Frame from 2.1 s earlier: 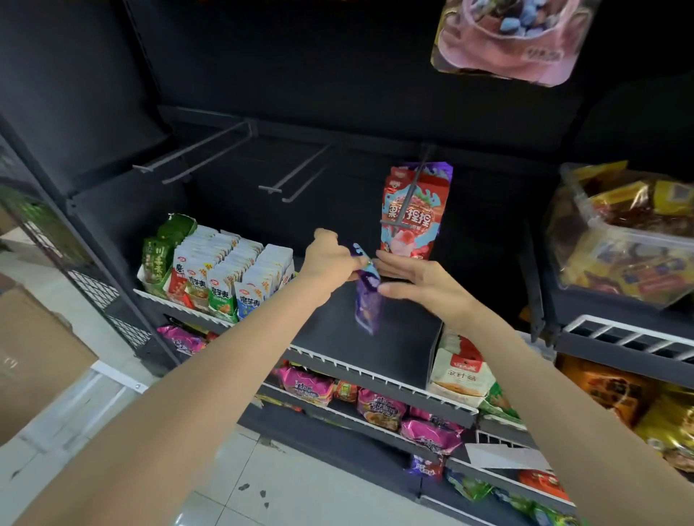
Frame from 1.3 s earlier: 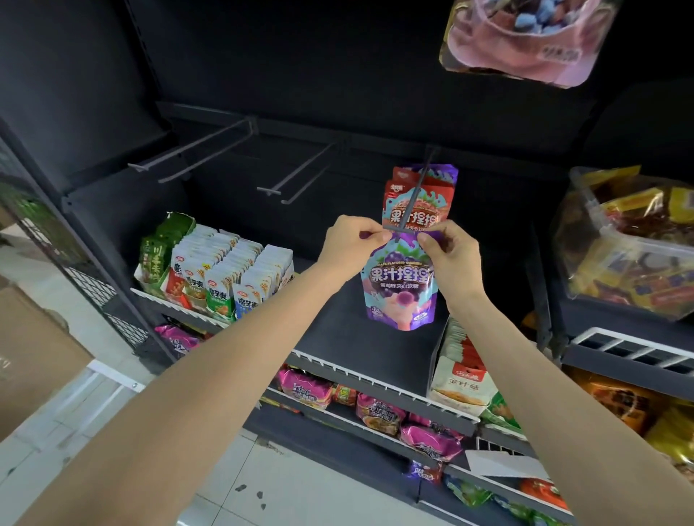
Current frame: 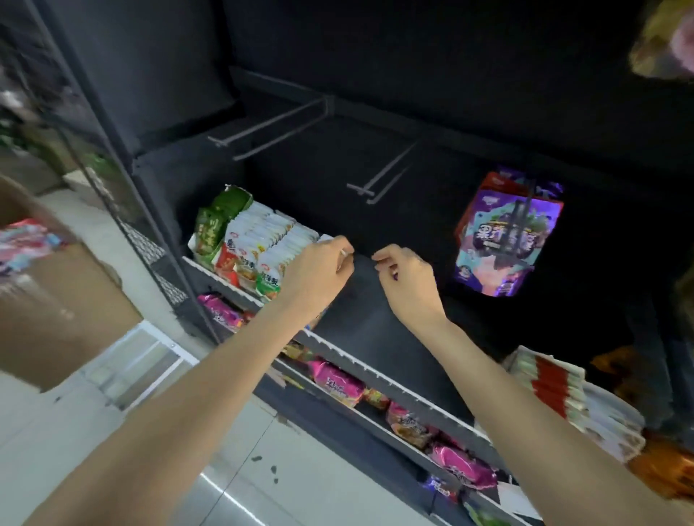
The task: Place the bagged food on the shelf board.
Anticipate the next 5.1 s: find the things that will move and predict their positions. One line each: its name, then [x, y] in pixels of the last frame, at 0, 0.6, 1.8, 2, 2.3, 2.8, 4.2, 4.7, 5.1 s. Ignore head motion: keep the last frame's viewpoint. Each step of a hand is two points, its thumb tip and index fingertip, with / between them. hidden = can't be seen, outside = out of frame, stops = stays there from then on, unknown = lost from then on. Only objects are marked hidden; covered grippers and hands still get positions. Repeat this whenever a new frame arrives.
red juice candy pouch: hidden hidden [41, 287] [18, 269] outside [49, 226] [479, 307] [475, 312] [485, 289]
red juice candy pouch: hidden outside outside outside outside outside [432, 257] stops
left hand: [348, 257]/[351, 250] outside outside outside outside outside [407, 251]/[401, 256] [405, 248]/[399, 253] [403, 246]/[396, 252]
right hand: [387, 270]/[374, 259] [21, 250]/[11, 255] [41, 263]/[46, 264] [22, 252]/[23, 255] outside [71, 172]/[69, 173] [499, 258]/[498, 250] [488, 257]/[489, 257] [521, 233]/[509, 228]

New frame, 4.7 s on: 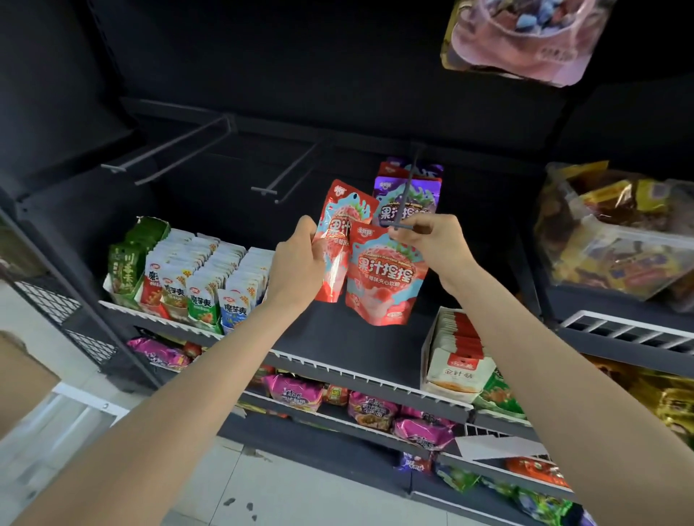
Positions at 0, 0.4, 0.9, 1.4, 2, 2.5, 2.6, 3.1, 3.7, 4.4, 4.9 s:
red juice candy pouch: [385, 277] [394, 259] [397, 218] [403, 214] [403, 214] hidden hidden hidden hidden hidden hidden
red juice candy pouch: [340, 236] [339, 238] [347, 259] [387, 294] [392, 277] [397, 231] [399, 229] [395, 214] stops
left hand: [319, 236]/[314, 242] [317, 235]/[311, 241] [322, 246]/[314, 255] [371, 242]/[373, 247] [374, 220]/[373, 216] [389, 223]/[395, 179] [388, 222]/[395, 179] [248, 253]/[250, 245] outside outside outside
right hand: [388, 230]/[389, 229] [412, 207]/[404, 205] [425, 217]/[430, 204] [400, 256]/[400, 252] [412, 229]/[410, 220] [415, 214]/[412, 197] [418, 219]/[417, 199] [285, 258]/[273, 254] outside outside outside

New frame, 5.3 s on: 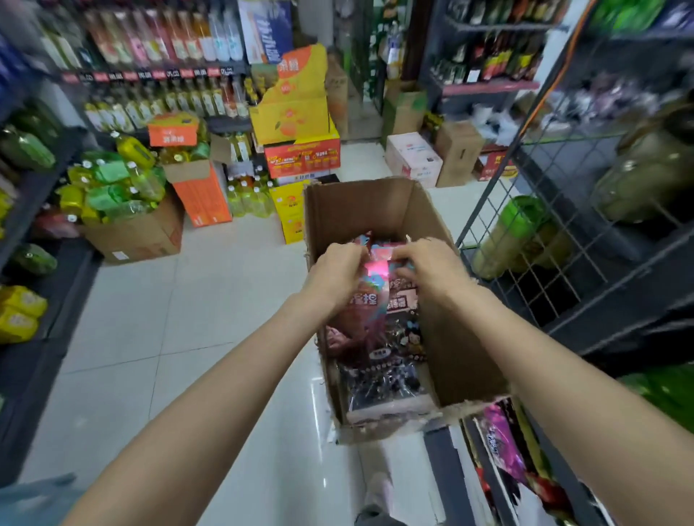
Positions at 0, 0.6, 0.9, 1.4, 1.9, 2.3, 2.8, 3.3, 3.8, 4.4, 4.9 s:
pink juice candy pouch: [386, 267] outside hidden hidden hidden hidden hidden hidden hidden hidden hidden
pink juice candy pouch: [362, 306] outside hidden hidden hidden hidden hidden hidden hidden hidden hidden
left hand: [356, 271]/[366, 265] outside unknown
right hand: [393, 267]/[389, 259] outside unknown

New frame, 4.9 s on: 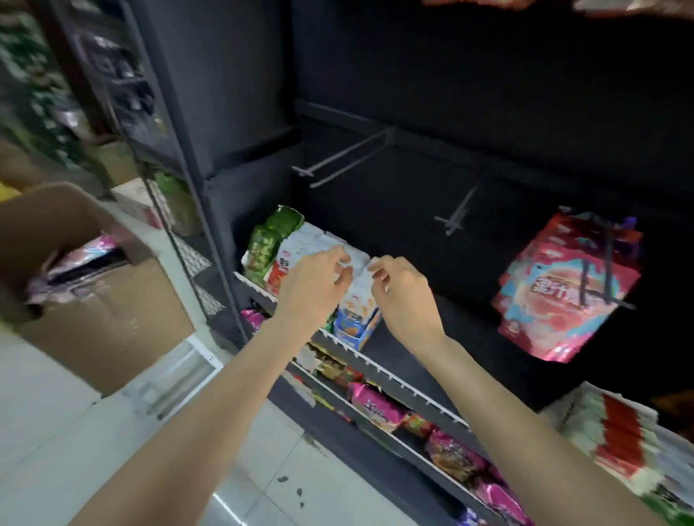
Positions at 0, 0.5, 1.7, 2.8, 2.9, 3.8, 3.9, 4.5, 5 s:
pink juice candy pouch: [82, 255] [82, 255] [88, 287] [46, 199] [84, 208] [465, 352] [506, 375] [570, 361] [567, 313]
red juice candy pouch: hidden outside [4, 231] outside [1, 162] [423, 346] [461, 361] [514, 357] [525, 355]
left hand: [348, 263]/[348, 255] [43, 268]/[55, 274] outside/[6, 250] outside [40, 171]/[44, 183] [460, 303]/[425, 284] [493, 314]/[449, 315] [515, 297]/[483, 312] [529, 301]/[505, 303]
right hand: [380, 279]/[370, 268] [83, 256]/[76, 257] [76, 272]/[59, 264] [58, 180]/[33, 145] [97, 187]/[74, 136] [472, 310]/[478, 328] [506, 321]/[510, 328] [606, 306]/[593, 310] [604, 279]/[594, 292]

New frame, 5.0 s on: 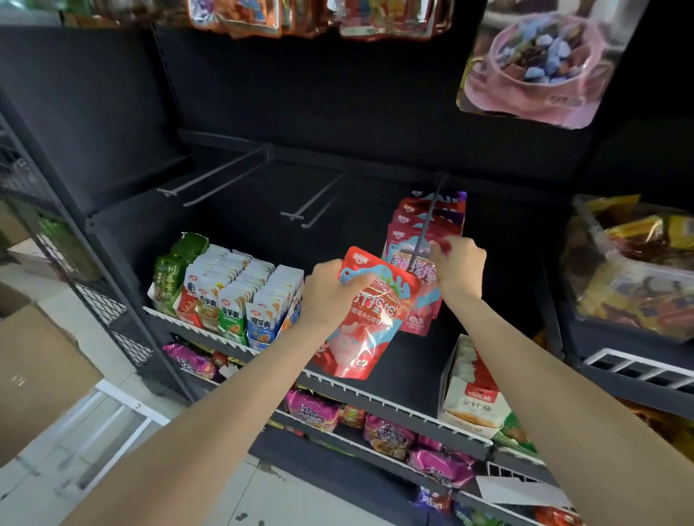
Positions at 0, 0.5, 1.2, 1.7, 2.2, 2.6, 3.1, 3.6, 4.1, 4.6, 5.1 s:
pink juice candy pouch: [418, 277] [421, 237] [421, 237] hidden hidden hidden hidden hidden hidden hidden hidden
red juice candy pouch: [367, 313] [399, 313] [403, 293] [409, 277] [425, 282] stops
left hand: [373, 270]/[361, 277] [395, 257]/[395, 273] [420, 274]/[403, 225] [417, 260]/[402, 211] [304, 266]/[306, 254] [61, 298]/[67, 301] outside outside outside outside outside
right hand: [437, 243]/[432, 255] [421, 263]/[422, 266] [413, 277]/[426, 241] [441, 267]/[443, 234] [336, 286]/[330, 276] [96, 296]/[94, 297] outside outside outside outside outside

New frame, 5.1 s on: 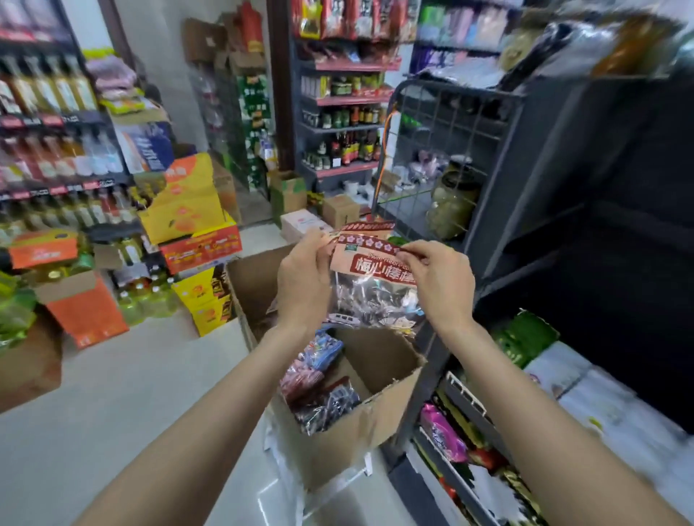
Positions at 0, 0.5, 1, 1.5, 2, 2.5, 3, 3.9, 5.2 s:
clear plum lollipop bag: [376, 284] [598, 401] outside outside outside outside outside hidden hidden
clear plum lollipop bag: [349, 231] [585, 317] [641, 350] [650, 355] [688, 354] outside outside outside outside
left hand: [321, 242]/[327, 251] [536, 298]/[536, 306] [608, 321]/[605, 322] [616, 329]/[613, 326] [642, 324]/[643, 331] [651, 357]/[666, 352] [693, 353]/[688, 365] [689, 328]/outside [353, 340]/[353, 337]
right hand: [401, 246]/[396, 247] [651, 373]/[635, 369] outside outside outside outside outside outside [393, 345]/[378, 337]

